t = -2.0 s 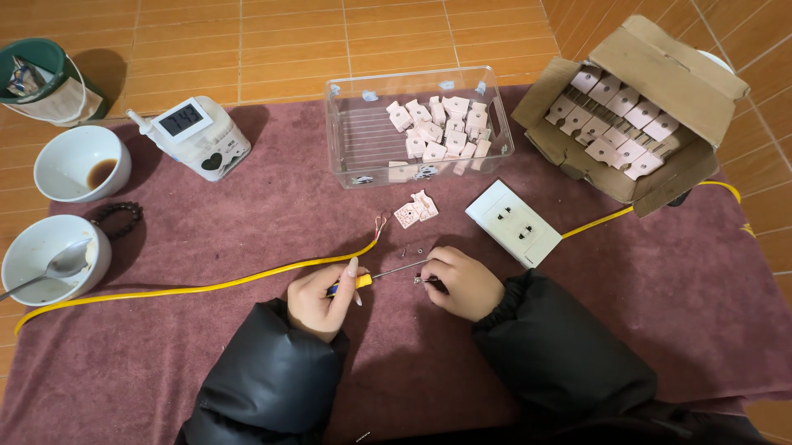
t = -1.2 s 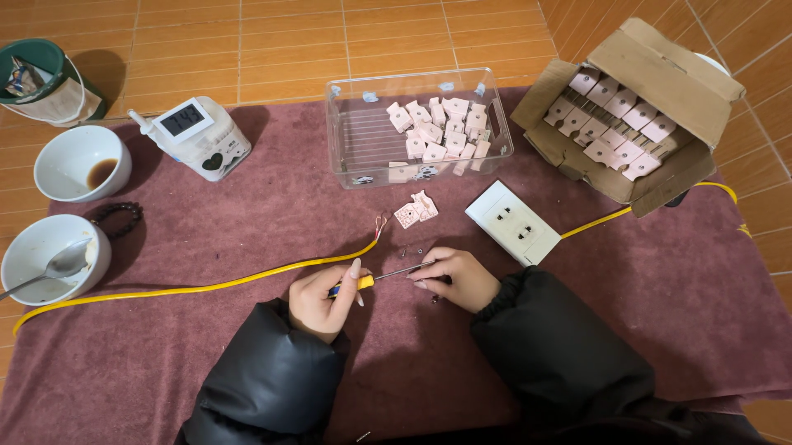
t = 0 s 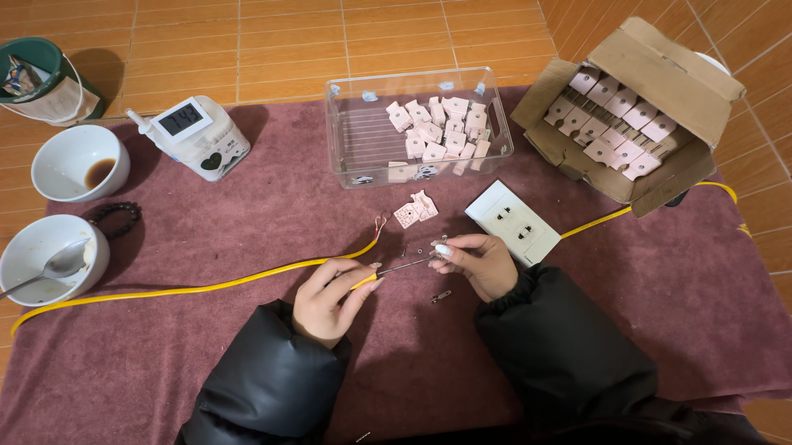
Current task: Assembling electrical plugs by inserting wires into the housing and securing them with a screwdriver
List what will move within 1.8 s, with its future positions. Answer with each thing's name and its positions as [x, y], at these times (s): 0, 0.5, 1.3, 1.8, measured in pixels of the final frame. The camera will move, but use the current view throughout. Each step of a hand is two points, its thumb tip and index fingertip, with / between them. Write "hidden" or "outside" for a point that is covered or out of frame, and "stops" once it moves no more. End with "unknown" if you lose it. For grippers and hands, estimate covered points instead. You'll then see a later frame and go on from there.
left hand: [377, 282]/[381, 271] [377, 280]/[379, 269] [366, 272]/[373, 263] [376, 277]/[374, 251]

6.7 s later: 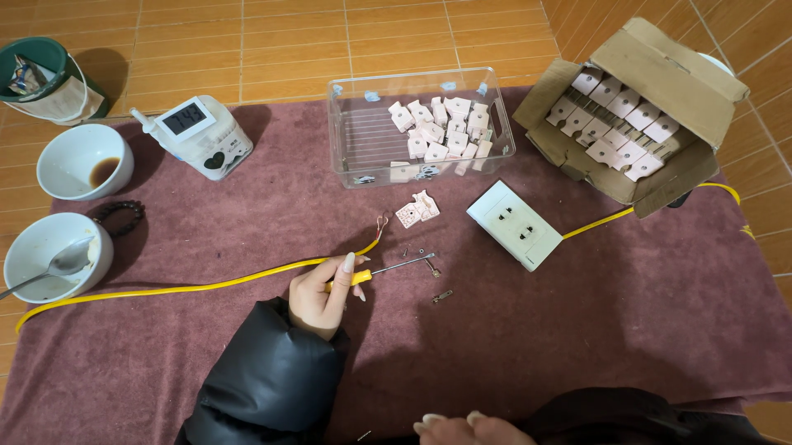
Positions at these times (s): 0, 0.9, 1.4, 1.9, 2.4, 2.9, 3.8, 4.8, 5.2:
left hand: [351, 265]/[360, 263] [350, 264]/[360, 263] [346, 259]/[363, 261] [349, 262]/[364, 263] [346, 264]/[357, 263] [347, 261]/[363, 264] [354, 264]/[370, 268] [357, 267]/[372, 269] [368, 275]/[375, 269]
right hand: [467, 436]/[433, 418] [443, 426]/[424, 414] unknown

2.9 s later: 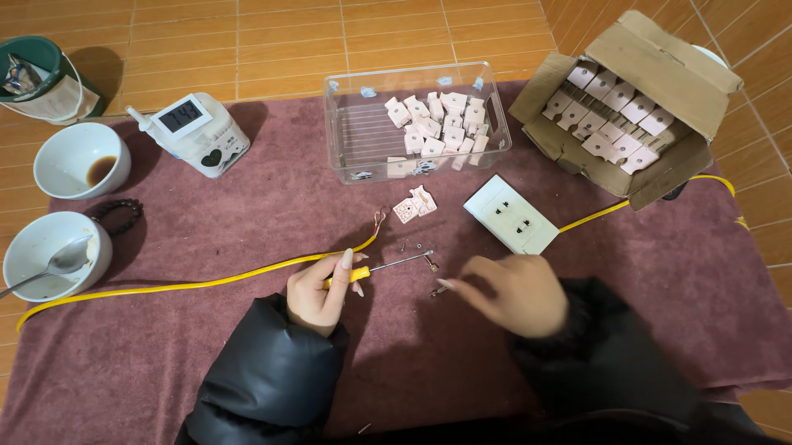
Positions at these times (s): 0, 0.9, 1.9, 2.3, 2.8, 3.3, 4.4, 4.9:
metal plug prong: [438, 290] [443, 276] hidden hidden [449, 251] [445, 256] stops
left hand: [347, 257]/[363, 260] [354, 260]/[370, 264] [357, 263]/[372, 265] [368, 271]/[375, 265] [380, 285]/[380, 274] [379, 283]/[382, 274] [382, 278]/[382, 253] [374, 271]/[382, 268]
right hand: [454, 289]/[469, 280] [455, 290]/[457, 284] [446, 303]/[433, 300] [437, 288]/[428, 285] [457, 255]/[453, 247] [455, 260]/[452, 255] [450, 257]/[450, 251] [449, 257]/[449, 251]

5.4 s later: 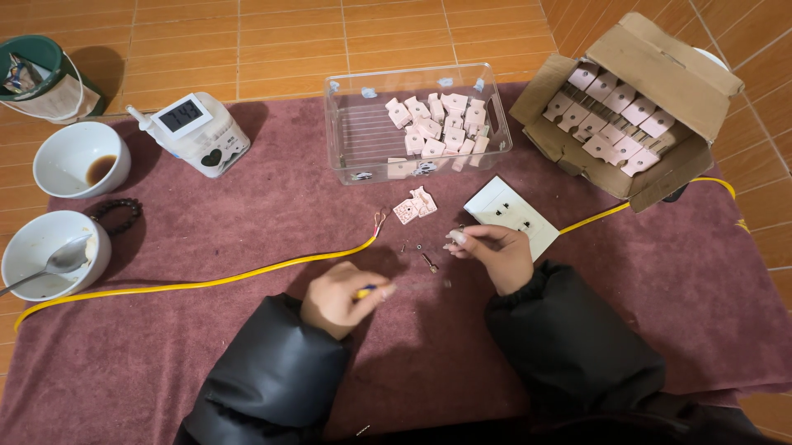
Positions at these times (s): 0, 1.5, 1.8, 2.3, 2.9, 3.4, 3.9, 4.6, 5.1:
yellow-handled screwdriver: [374, 292] [390, 312] [390, 312] [390, 312] [391, 310] [365, 305] [363, 278] [364, 283] [367, 276]
yellow cable with stripped ends: [204, 284] [229, 318] [229, 319] [229, 317] [230, 304] stops
metal plug prong: [455, 235] [438, 252] [436, 250] [439, 259] [441, 251] [439, 253] [437, 255] stops
left hand: [385, 291]/[382, 285] [395, 302]/[398, 297] [394, 300]/[398, 294] [394, 299]/[400, 291] [381, 322]/[394, 301] [365, 295]/[373, 268] [362, 280]/[367, 274] [355, 275]/[359, 292] [359, 277]/[371, 260]
right hand: [461, 239]/[462, 233] [446, 254]/[447, 248] [450, 255]/[449, 250] [446, 259]/[448, 255] [450, 259]/[448, 252] [443, 258]/[446, 253] [442, 261]/[444, 256] stops

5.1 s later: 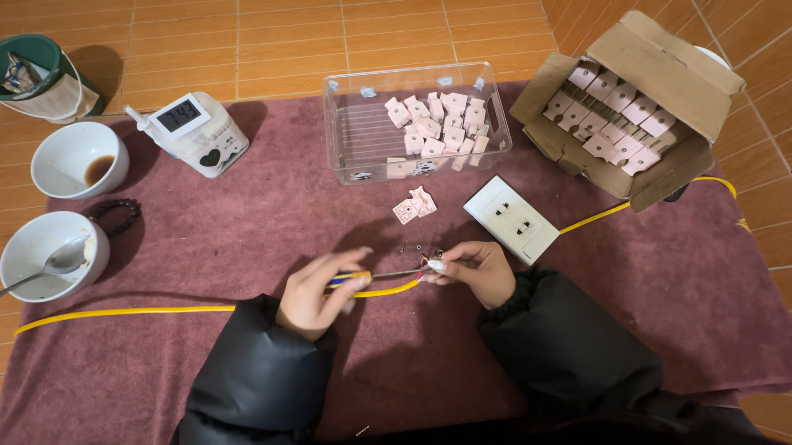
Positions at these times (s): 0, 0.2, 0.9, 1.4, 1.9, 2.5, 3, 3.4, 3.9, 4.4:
yellow-handled screwdriver: [366, 276] [369, 273] [369, 280] [358, 271] [371, 305] [372, 314] [373, 320] [373, 323] [349, 267] [361, 276]
left hand: [359, 277]/[371, 259] [359, 280]/[370, 262] [352, 271]/[362, 260] [362, 283]/[370, 255] [384, 285]/[378, 283] [385, 297]/[385, 291] [387, 307]/[391, 298] [389, 310]/[392, 300] [370, 285]/[362, 246] [358, 279]/[363, 272]
right hand: [442, 266]/[443, 259] [442, 264]/[442, 258] [440, 259]/[441, 254] [441, 257]/[440, 254] [434, 257]/[437, 245] [432, 261]/[433, 251] [439, 264]/[436, 255] [440, 265]/[433, 258] [448, 250]/[447, 241] [442, 256]/[440, 246]

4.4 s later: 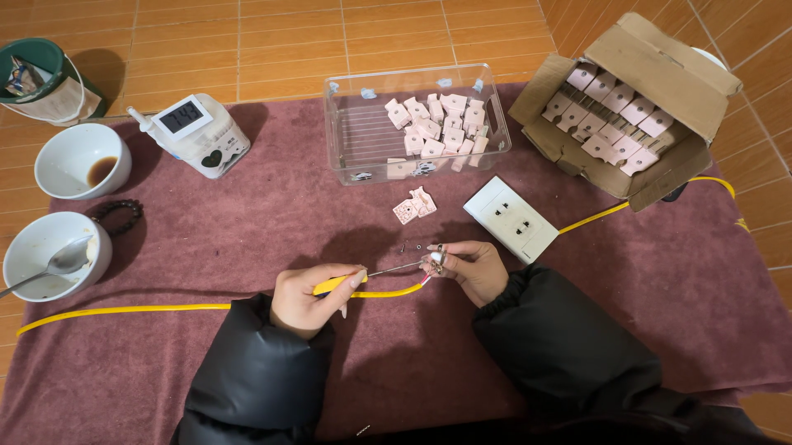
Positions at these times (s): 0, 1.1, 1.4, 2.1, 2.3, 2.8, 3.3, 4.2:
yellow-handled screwdriver: [361, 277] [366, 276] [367, 276] [367, 277] [368, 278] [325, 260] stops
metal plug prong: [441, 260] [437, 261] [437, 261] [437, 260] [436, 261] [430, 265] [420, 236] [399, 212]
pink plug housing half: [406, 211] [406, 211] [406, 211] [406, 211] [406, 211] [406, 211] [406, 211] [424, 220]
left hand: [357, 280]/[363, 272] [353, 274]/[369, 259] [350, 270]/[366, 257] [356, 280]/[368, 258] [359, 281]/[377, 265] [344, 273]/[340, 244] [368, 283]/[369, 274] [359, 280]/[364, 269]
right hand: [441, 257]/[440, 246] [438, 258]/[440, 250] [438, 257]/[441, 249] [438, 258]/[441, 248] [435, 258]/[438, 249] [430, 263]/[431, 255] [427, 218]/[412, 205] [415, 229]/[416, 211]

